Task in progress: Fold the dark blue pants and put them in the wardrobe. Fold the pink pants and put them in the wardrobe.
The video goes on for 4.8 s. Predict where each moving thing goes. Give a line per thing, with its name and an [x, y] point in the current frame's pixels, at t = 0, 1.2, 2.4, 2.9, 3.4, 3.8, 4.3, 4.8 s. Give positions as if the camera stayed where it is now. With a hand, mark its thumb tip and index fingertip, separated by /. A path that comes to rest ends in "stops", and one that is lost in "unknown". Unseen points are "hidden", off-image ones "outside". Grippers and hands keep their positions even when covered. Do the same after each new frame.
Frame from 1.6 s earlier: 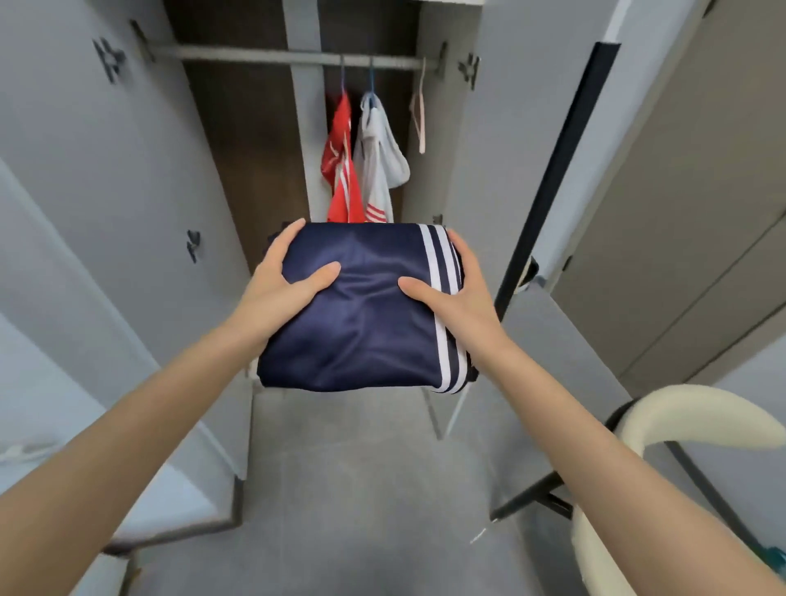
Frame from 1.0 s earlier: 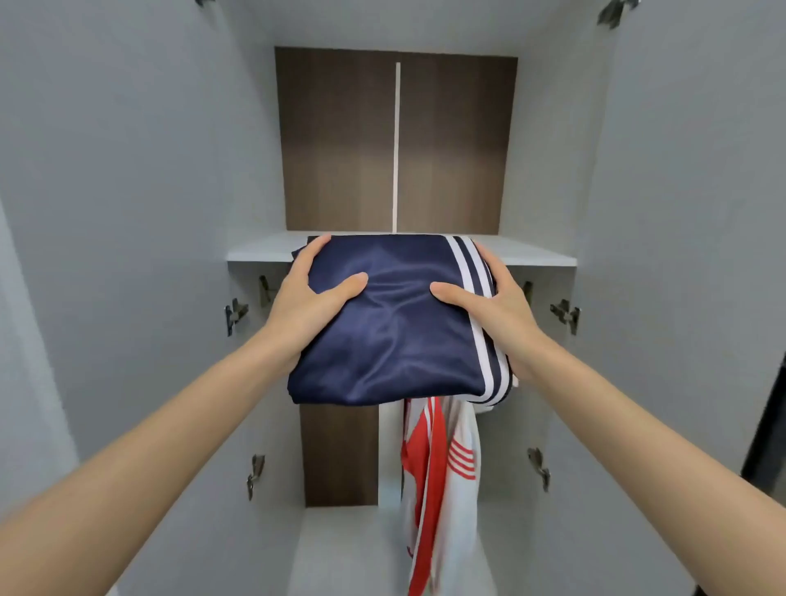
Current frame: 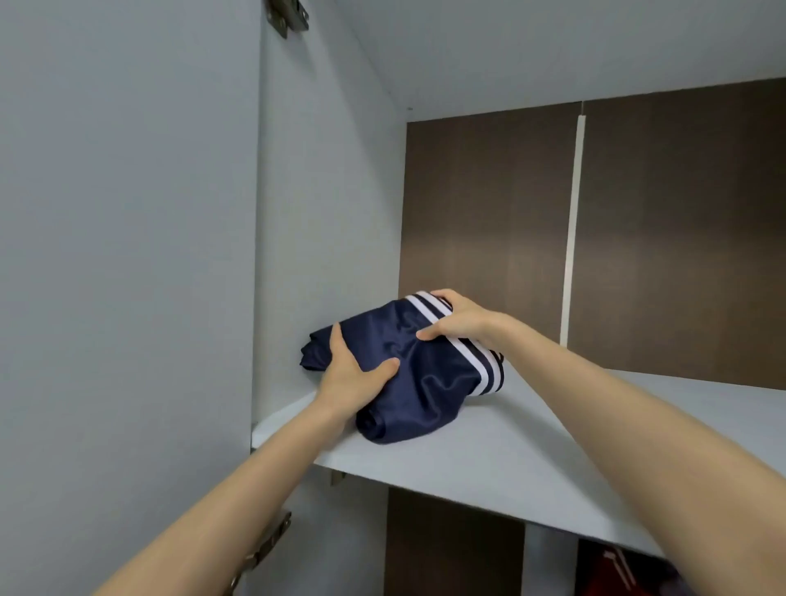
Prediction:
dark blue pants with white stripes: [408, 364] [393, 372] [389, 416] [389, 416] hidden hidden hidden hidden
left hand: [395, 355]/[335, 320] [408, 386]/[390, 355] outside/[753, 561] unknown
right hand: [417, 335]/[426, 297] [435, 355]/[419, 339] outside unknown

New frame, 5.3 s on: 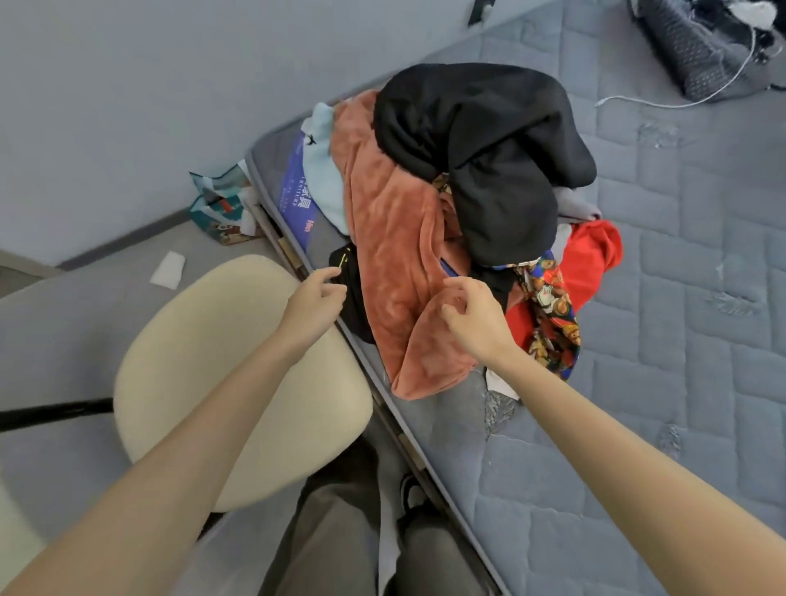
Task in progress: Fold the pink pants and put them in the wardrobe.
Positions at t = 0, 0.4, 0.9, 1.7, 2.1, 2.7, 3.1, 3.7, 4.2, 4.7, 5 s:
pink fleece pants: [399, 252] [394, 241] [391, 232] [408, 282] [402, 282] [386, 252] [335, 267] hidden hidden hidden hidden
black garment: [489, 150] [489, 150] [489, 150] [489, 150] [496, 155] [502, 136] [518, 143] stops
left hand: [340, 287]/[339, 268] [372, 228]/[359, 226] [368, 215]/[364, 203] [391, 370]/[399, 368] [368, 251]/[340, 247] [333, 184]/[332, 185] [200, 186]/[170, 147] unknown
right hand: [448, 310]/[443, 287] [419, 259]/[418, 230] [422, 251]/[414, 211] [430, 310]/[422, 285] [405, 220]/[392, 201] [435, 182]/[430, 138] [357, 209]/[292, 138] unknown

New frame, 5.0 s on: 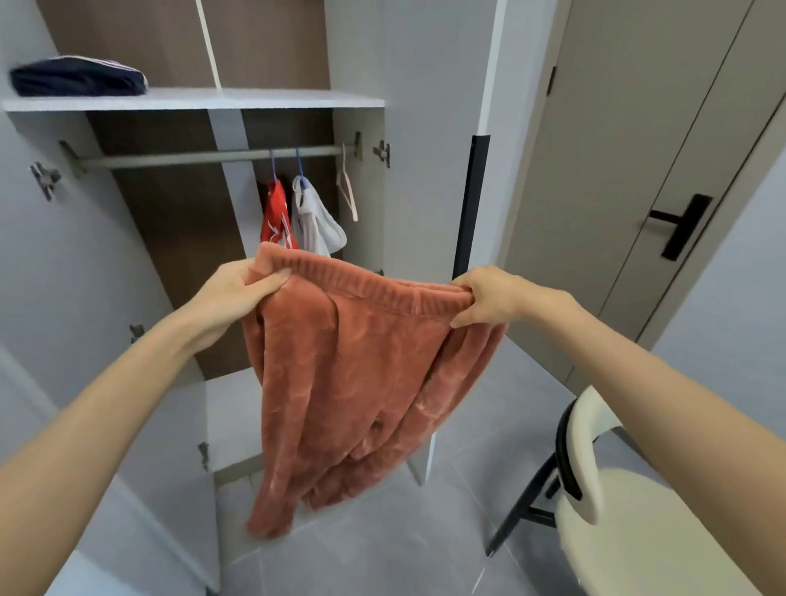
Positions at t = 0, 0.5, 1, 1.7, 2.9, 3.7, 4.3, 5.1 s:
pink fleece pants: [356, 375] [391, 414] [425, 442] [468, 468] outside [761, 484] [710, 532] [710, 542]
left hand: [295, 268]/[298, 270] [362, 309]/[378, 287] [406, 315]/[406, 318] [479, 363]/[486, 377] outside/[775, 432] [785, 422]/[781, 412] [703, 481]/[714, 492] [708, 509]/[706, 476]
right hand: [450, 324]/[461, 314] [399, 299]/[390, 279] [466, 411]/[455, 356] [536, 414]/[566, 386] outside outside [757, 560]/[756, 539] [757, 558]/[768, 535]

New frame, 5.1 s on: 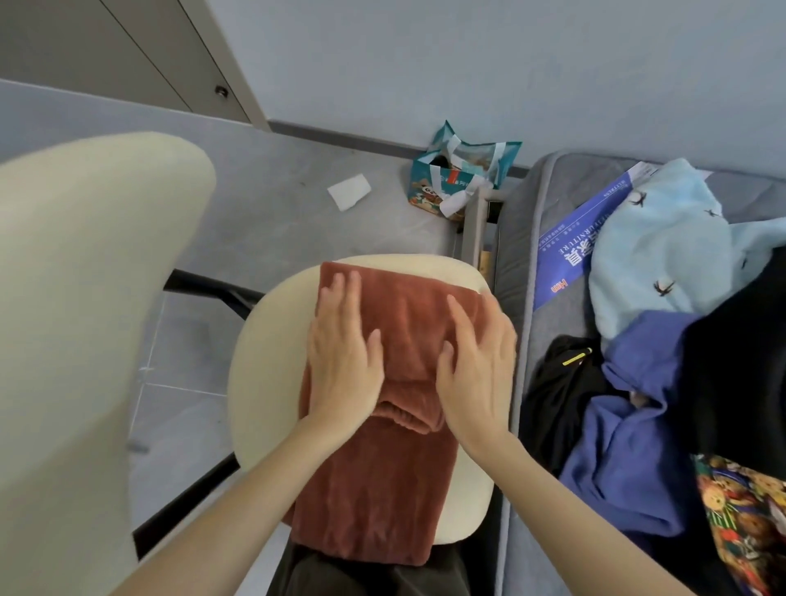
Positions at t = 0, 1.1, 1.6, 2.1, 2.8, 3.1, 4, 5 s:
pink fleece pants: [393, 412] [384, 415] [387, 372] [376, 417] [367, 432] [370, 424] [366, 430] [385, 383]
left hand: [374, 327]/[344, 272] [367, 336]/[364, 298] [363, 224]/[380, 203] [313, 372]/[345, 339] [358, 376]/[359, 335] [362, 381]/[361, 340] [357, 371]/[359, 324] [370, 405]/[336, 402]
right hand: [455, 347]/[455, 295] [429, 339]/[442, 312] [493, 238]/[476, 215] [447, 386]/[434, 382] [398, 398]/[399, 351] [390, 399]/[399, 358] [411, 378]/[422, 347] [415, 440]/[427, 426]

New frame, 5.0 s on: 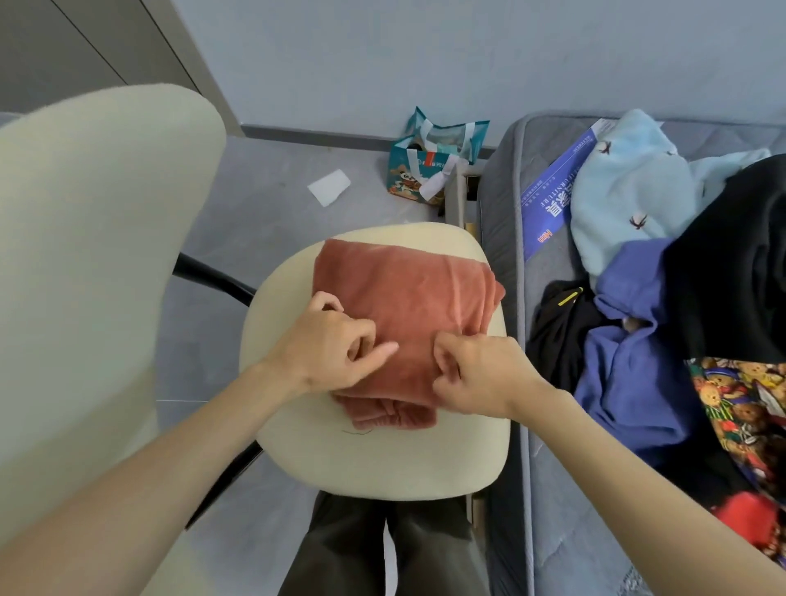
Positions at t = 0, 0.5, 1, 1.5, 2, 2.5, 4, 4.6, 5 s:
pink fleece pants: [403, 326] [400, 339] [399, 339] [402, 338] [416, 446] outside hidden hidden hidden
left hand: [392, 345]/[358, 350] [389, 307]/[394, 275] [390, 313]/[334, 273] [389, 312]/[330, 276] [389, 428]/[317, 400] outside unknown
right hand: [438, 376]/[447, 361] [420, 320]/[425, 283] [414, 319]/[462, 285] [415, 313]/[456, 279] [424, 421]/[474, 358] outside unknown

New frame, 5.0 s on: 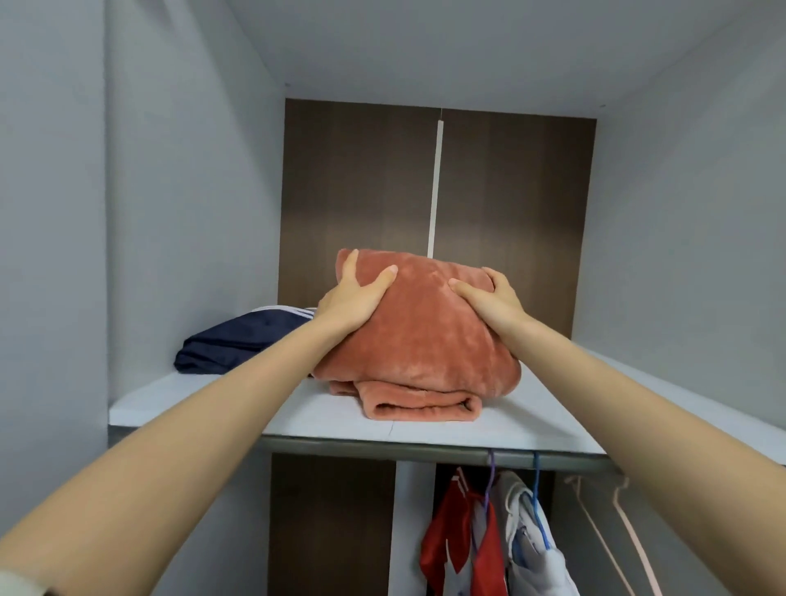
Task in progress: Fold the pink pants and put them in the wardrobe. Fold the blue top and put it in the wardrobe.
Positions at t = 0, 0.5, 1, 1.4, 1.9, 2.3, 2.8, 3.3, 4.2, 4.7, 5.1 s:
pink fleece pants: [415, 334] [411, 342] [404, 346] [414, 336] [403, 335] [403, 335] [403, 335] hidden hidden hidden hidden
left hand: [391, 264]/[354, 248] [387, 293]/[378, 288] [383, 306]/[391, 302] [391, 306]/[390, 281] [453, 384]/[451, 329] outside/[529, 476] unknown
right hand: [449, 280]/[480, 268] [441, 297]/[447, 295] [424, 307]/[411, 302] [455, 305]/[447, 286] [562, 401]/[539, 369] outside/[679, 569] unknown

